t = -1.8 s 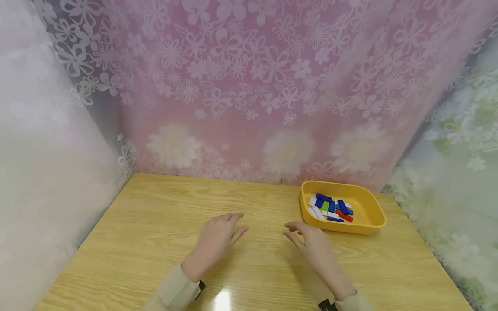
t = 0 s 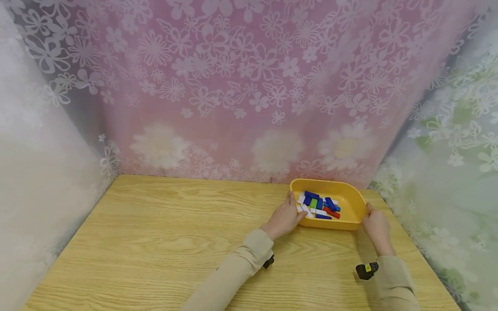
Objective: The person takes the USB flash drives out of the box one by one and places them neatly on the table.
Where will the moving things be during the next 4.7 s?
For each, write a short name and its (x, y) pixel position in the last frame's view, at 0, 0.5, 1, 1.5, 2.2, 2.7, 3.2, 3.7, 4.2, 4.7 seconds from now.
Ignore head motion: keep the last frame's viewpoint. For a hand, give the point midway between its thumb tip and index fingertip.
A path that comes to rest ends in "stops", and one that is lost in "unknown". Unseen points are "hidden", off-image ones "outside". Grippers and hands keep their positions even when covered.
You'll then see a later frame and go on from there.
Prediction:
yellow plastic box: (328, 205) (325, 204) (318, 203) (308, 201) (296, 200) (288, 199) (279, 197) (270, 197) (263, 196) (256, 196)
left hand: (304, 201) (300, 201) (292, 199) (282, 197) (270, 195) (260, 194) (252, 194) (243, 193) (235, 193) (227, 192)
right hand: (372, 209) (370, 208) (361, 208) (351, 205) (339, 203) (329, 201) (321, 200) (312, 199) (304, 198) (296, 197)

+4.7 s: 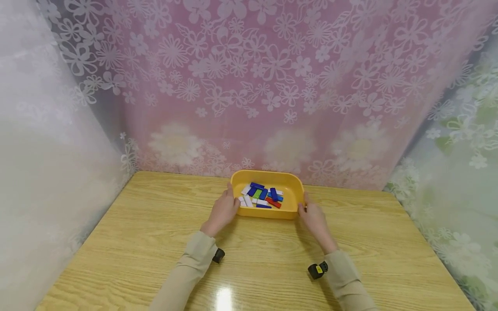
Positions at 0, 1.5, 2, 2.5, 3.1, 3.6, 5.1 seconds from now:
yellow plastic box: (267, 194) (264, 200) (264, 205) (263, 210) stops
left hand: (239, 190) (234, 193) (232, 198) (231, 204) (229, 207) (229, 207) (248, 200)
right hand: (307, 197) (305, 203) (304, 209) (305, 214) (304, 217) (285, 225) (282, 234)

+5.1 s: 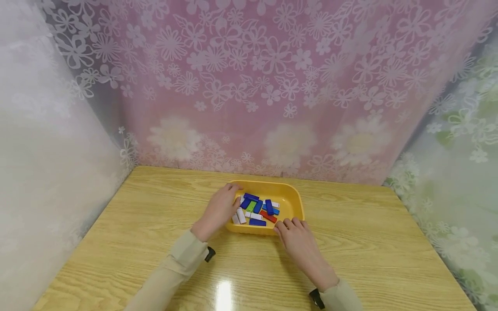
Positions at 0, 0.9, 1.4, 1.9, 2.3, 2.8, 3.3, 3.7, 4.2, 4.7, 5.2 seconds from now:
white rounded USB drive: (235, 218) (239, 211) (241, 209) (235, 206) (218, 215) (207, 233) (204, 248) (201, 252) stops
left hand: (247, 195) (245, 215) (253, 203) (245, 200) (228, 207) (216, 226) (213, 241) (211, 244) (210, 249) (218, 229) (238, 206)

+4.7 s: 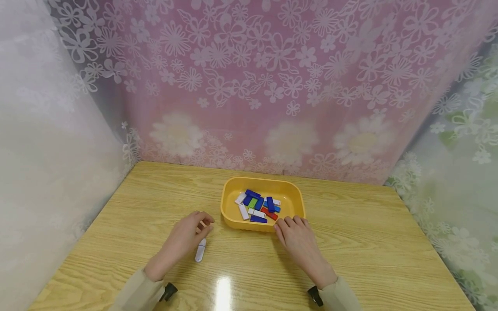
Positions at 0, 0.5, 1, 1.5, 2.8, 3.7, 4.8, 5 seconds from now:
white rectangular USB drive: (244, 212) (244, 212) (244, 212) (246, 211) (250, 199) (215, 223) (214, 245) (211, 248)
left hand: (219, 225) (240, 203) (254, 202) (252, 211) (258, 199) (222, 223) (222, 246) (219, 249)

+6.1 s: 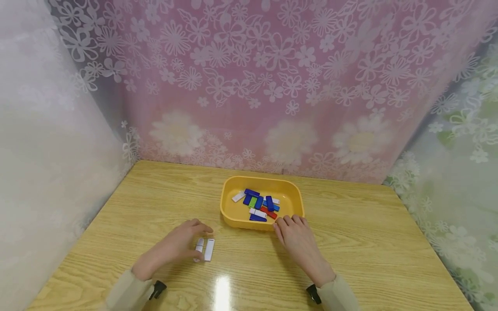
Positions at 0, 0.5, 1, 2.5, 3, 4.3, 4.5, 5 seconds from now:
white rectangular USB drive: (237, 197) (237, 197) hidden (247, 199) (251, 200) (223, 244) stops
left hand: (214, 244) (231, 205) (249, 190) (254, 198) (261, 195) (234, 238) (233, 239) (231, 243)

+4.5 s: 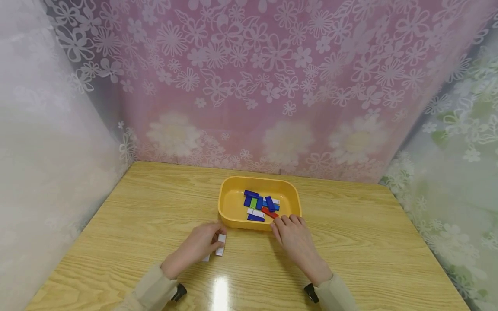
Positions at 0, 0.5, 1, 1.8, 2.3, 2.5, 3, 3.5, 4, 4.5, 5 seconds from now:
white capped USB drive: (255, 213) (255, 213) (255, 213) (255, 213) (255, 213) (255, 213) (255, 213) (257, 212) (257, 208) (253, 202) (247, 207)
left hand: (231, 239) (229, 243) (226, 245) (233, 215) (253, 206) (260, 208) (266, 216) (264, 215) (264, 210) (264, 198) (258, 202)

